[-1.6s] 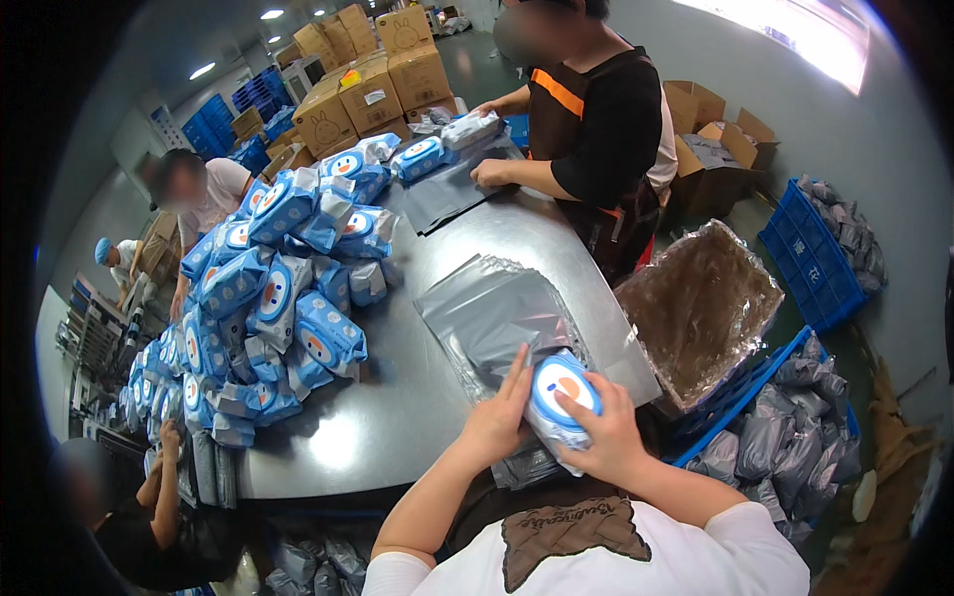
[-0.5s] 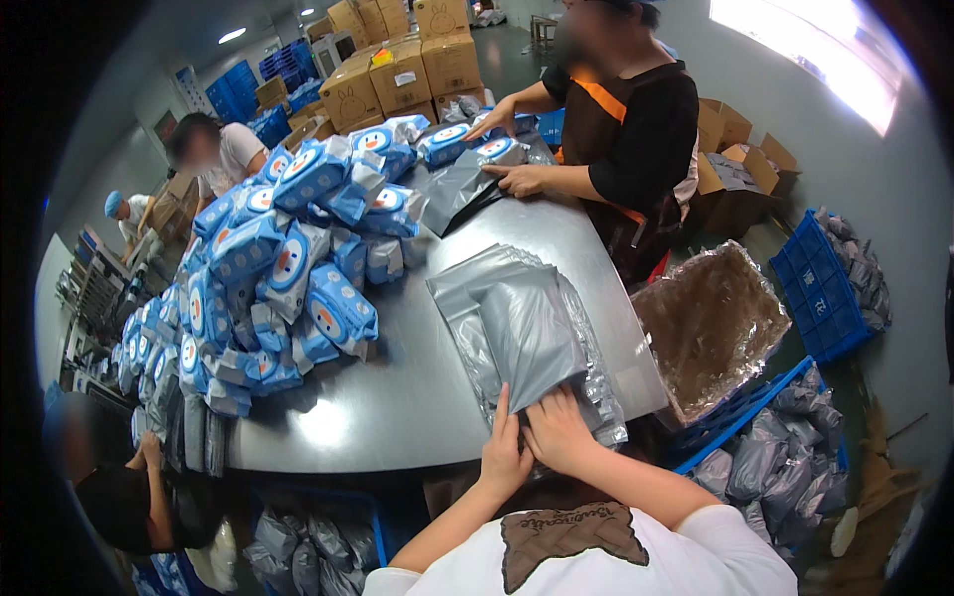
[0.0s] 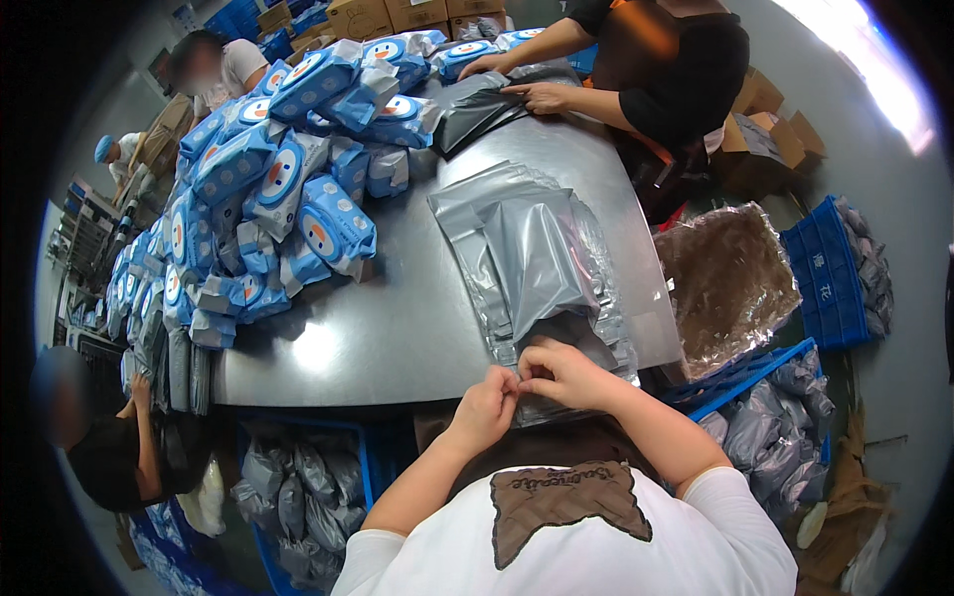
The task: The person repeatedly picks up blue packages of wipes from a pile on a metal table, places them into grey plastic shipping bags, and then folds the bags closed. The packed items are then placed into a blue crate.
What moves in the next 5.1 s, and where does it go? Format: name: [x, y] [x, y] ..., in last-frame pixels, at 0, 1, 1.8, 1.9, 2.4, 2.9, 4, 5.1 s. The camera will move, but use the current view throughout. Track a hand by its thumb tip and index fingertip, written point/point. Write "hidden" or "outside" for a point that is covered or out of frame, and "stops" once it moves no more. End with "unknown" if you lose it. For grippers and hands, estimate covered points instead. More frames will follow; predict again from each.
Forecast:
grey shipping bag: [540, 276] [531, 273] [428, 361] [339, 419] hidden hidden hidden hidden
blue wipes pack: [337, 225] [337, 225] [337, 225] [337, 225] [359, 243] [580, 292] [605, 374] [567, 362]
grey shipping bag: hidden hidden [473, 259] [473, 259] [473, 259] [475, 264] [557, 260] [545, 277]
left hand: [515, 388]/[504, 384] [490, 315]/[484, 329] [416, 393]/[416, 351] [326, 468]/[338, 424] [388, 425]/[388, 415] [515, 348]/[520, 336] [552, 354]/[536, 293] [527, 380]/[523, 344]
right hand: [528, 395]/[533, 380] [589, 305]/[596, 311] [496, 365]/[461, 325] [461, 329]/[438, 279] [383, 220]/[390, 219] [602, 309]/[622, 258] [646, 402]/[626, 338] [569, 390]/[579, 378]

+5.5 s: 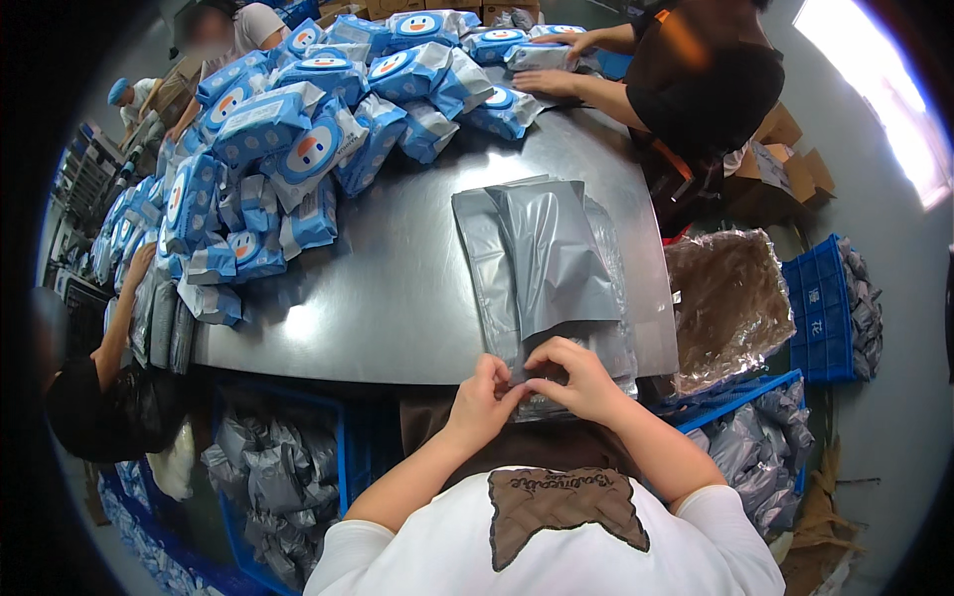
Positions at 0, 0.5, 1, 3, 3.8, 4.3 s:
grey shipping bag: [559, 265] [568, 284] [572, 268] hidden hidden hidden
blue wipes pack: [210, 302] [210, 302] [210, 302] [206, 298] [456, 283] [648, 291]
left hand: [523, 386]/[502, 369] [488, 399]/[475, 387] [509, 334]/[506, 326] [231, 306]/[217, 304] [478, 382]/[474, 370] [492, 343]/[498, 335]
right hand: [531, 381]/[534, 366] [716, 312]/[719, 300] [605, 330]/[603, 321] [510, 310]/[501, 300] [483, 357]/[504, 256] [693, 326]/[657, 296]

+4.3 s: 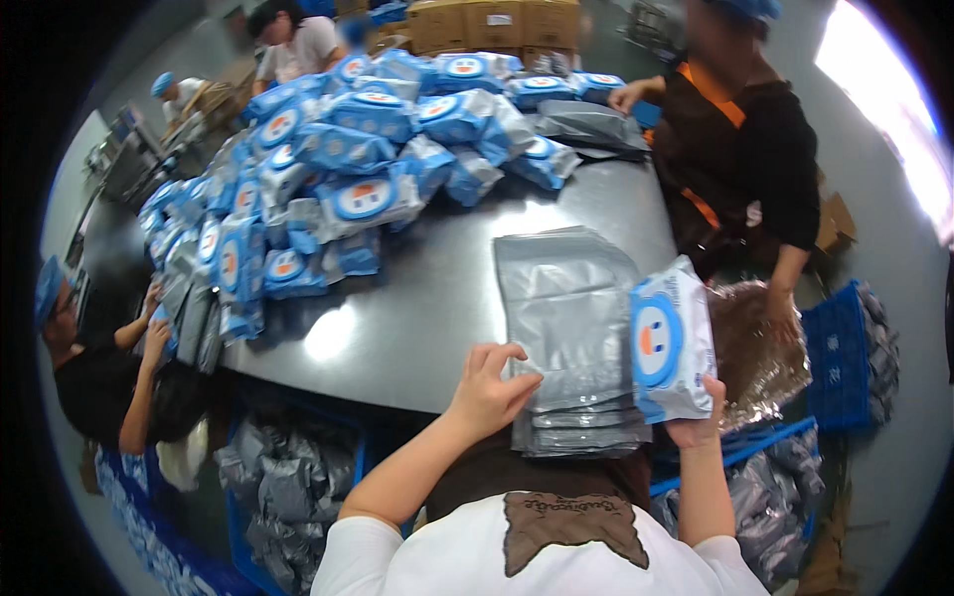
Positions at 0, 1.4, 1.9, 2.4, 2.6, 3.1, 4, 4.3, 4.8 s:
blue wipes pack: [671, 343] [602, 405] hidden hidden hidden hidden hidden hidden hidden
grey shipping bag: [569, 320] [597, 323] [601, 316] [597, 329] [599, 326] [601, 345] [586, 320] [582, 312] [395, 415]
left hand: [522, 382]/[529, 375] [544, 422]/[550, 397] [564, 407]/[562, 372] [545, 422]/[526, 411] [537, 423]/[524, 415] [516, 438]/[507, 422] [548, 333]/[535, 348] [555, 319]/[541, 300] [367, 442]/[360, 413]
right hand: [711, 377]/[679, 347] [622, 417]/[647, 414] [577, 390]/[581, 381] [580, 435]/[589, 424] [553, 422]/[561, 412] [743, 394]/[748, 382] [627, 337]/[632, 349] [620, 358]/[640, 328] [506, 367]/[486, 317]

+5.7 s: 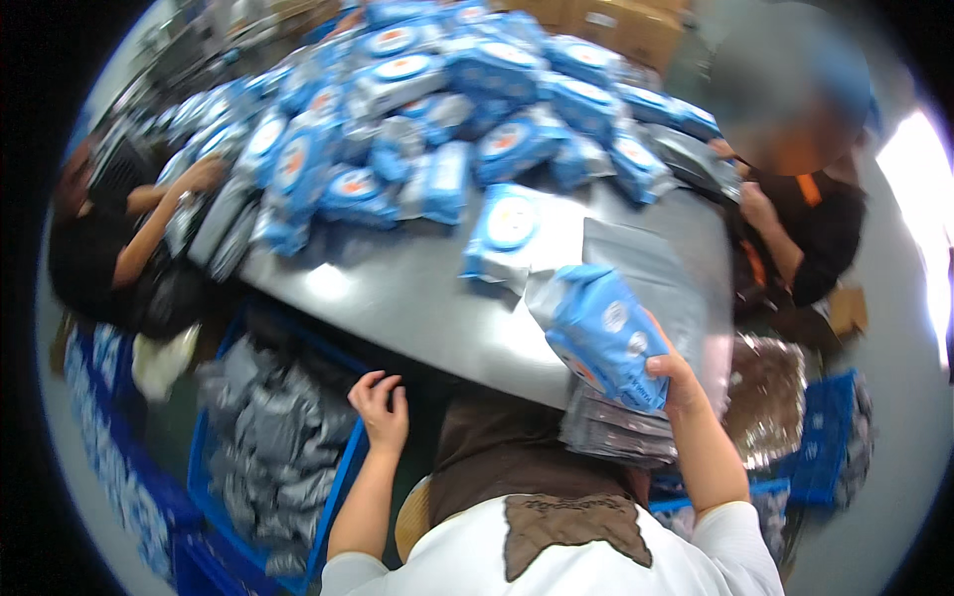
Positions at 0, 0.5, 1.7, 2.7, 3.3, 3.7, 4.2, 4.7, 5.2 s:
blue wipes pack: [604, 335] [727, 393] [680, 445] [655, 427] hidden hidden hidden hidden hidden
grey shipping bag: [656, 291] [656, 291] [726, 359] [721, 356] [711, 355] [703, 361] [748, 355] [729, 346] [763, 350]
left hand: [400, 396]/[397, 385] [614, 360]/[618, 311] [625, 431]/[649, 390] [597, 435]/[607, 405] [583, 441]/[581, 426] [573, 440]/[565, 428] [612, 395]/[634, 395] [614, 342]/[594, 358] [632, 387]/[640, 360]
right hand: [654, 362]/[628, 305] [753, 428]/[727, 388] [662, 483]/[694, 437] [637, 460]/[654, 463] [606, 441]/[612, 429] [785, 433]/[781, 442] [673, 417]/[669, 413] [683, 355]/[675, 370] [682, 391]/[699, 374]

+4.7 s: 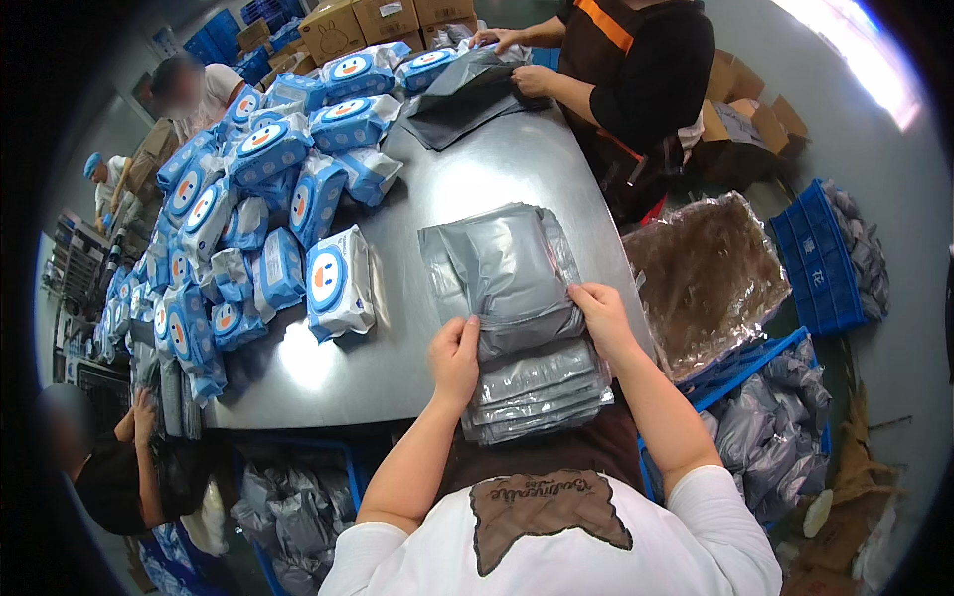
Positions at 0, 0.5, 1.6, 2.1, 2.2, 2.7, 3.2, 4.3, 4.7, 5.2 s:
grey shipping bag: [519, 283] [499, 288] [235, 516] [323, 587] [321, 587] [303, 590] hidden hidden hidden hidden
blue wipes pack: [340, 283] [340, 283] [340, 283] [340, 283] [340, 283] [361, 280] [613, 252] [585, 374] [544, 404] [542, 367]
grey shipping bag: hidden hidden [445, 319] [445, 319] [445, 319] [445, 319] [499, 308] [502, 281] [503, 285] [485, 270]
left hand: [475, 319]/[466, 345] [509, 355]/[496, 328] [270, 498]/[276, 464] [358, 572]/[354, 588] [354, 573]/[352, 590] [356, 438]/[346, 433] [502, 370]/[508, 355] [494, 373]/[486, 349] [502, 396]/[491, 321] [509, 424]/[501, 362]
right hand: [566, 285]/[568, 304] [569, 329]/[573, 303] [470, 373]/[456, 374] [448, 371]/[434, 368] [444, 347]/[422, 330] [383, 298]/[350, 264] [730, 260]/[649, 209] [695, 384]/[613, 334] [602, 473]/[562, 405] [572, 403]/[575, 324]

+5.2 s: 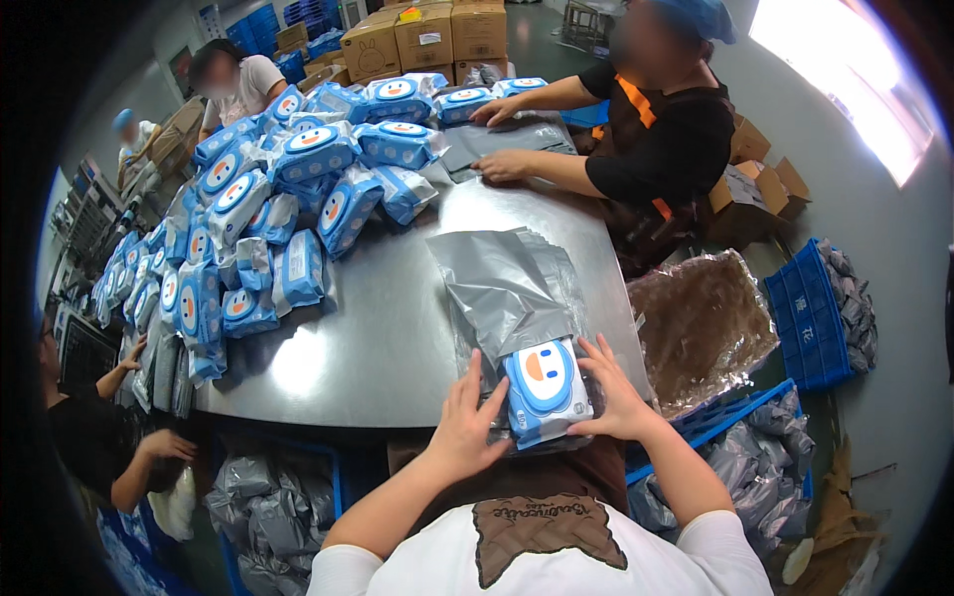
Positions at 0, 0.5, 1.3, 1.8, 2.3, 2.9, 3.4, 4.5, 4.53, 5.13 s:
grey shipping bag: [504, 295] [527, 317] [527, 324] [520, 341] [521, 332] [518, 312] [402, 419] hidden hidden hidden
blue wipes pack: [200, 305] [200, 305] [200, 305] [200, 305] [200, 305] [200, 305] [200, 305] [224, 300] [235, 311] [551, 324]
left hand: [507, 443]/[507, 382] [498, 420]/[489, 388] [490, 439]/[473, 434] [466, 396]/[472, 356] [480, 383]/[474, 381] [485, 327]/[472, 316] [372, 421]/[403, 397] [246, 327]/[202, 320] [258, 336]/[212, 322] [491, 368]/[495, 354]
right hand: [569, 428]/[578, 354] [553, 431]/[572, 420] [525, 451]/[528, 440] [620, 354]/[600, 333] [581, 370]/[584, 365] [554, 332]/[573, 301] [457, 467]/[426, 373] [540, 393]/[534, 364] [533, 394]/[529, 359] [554, 386]/[567, 321]

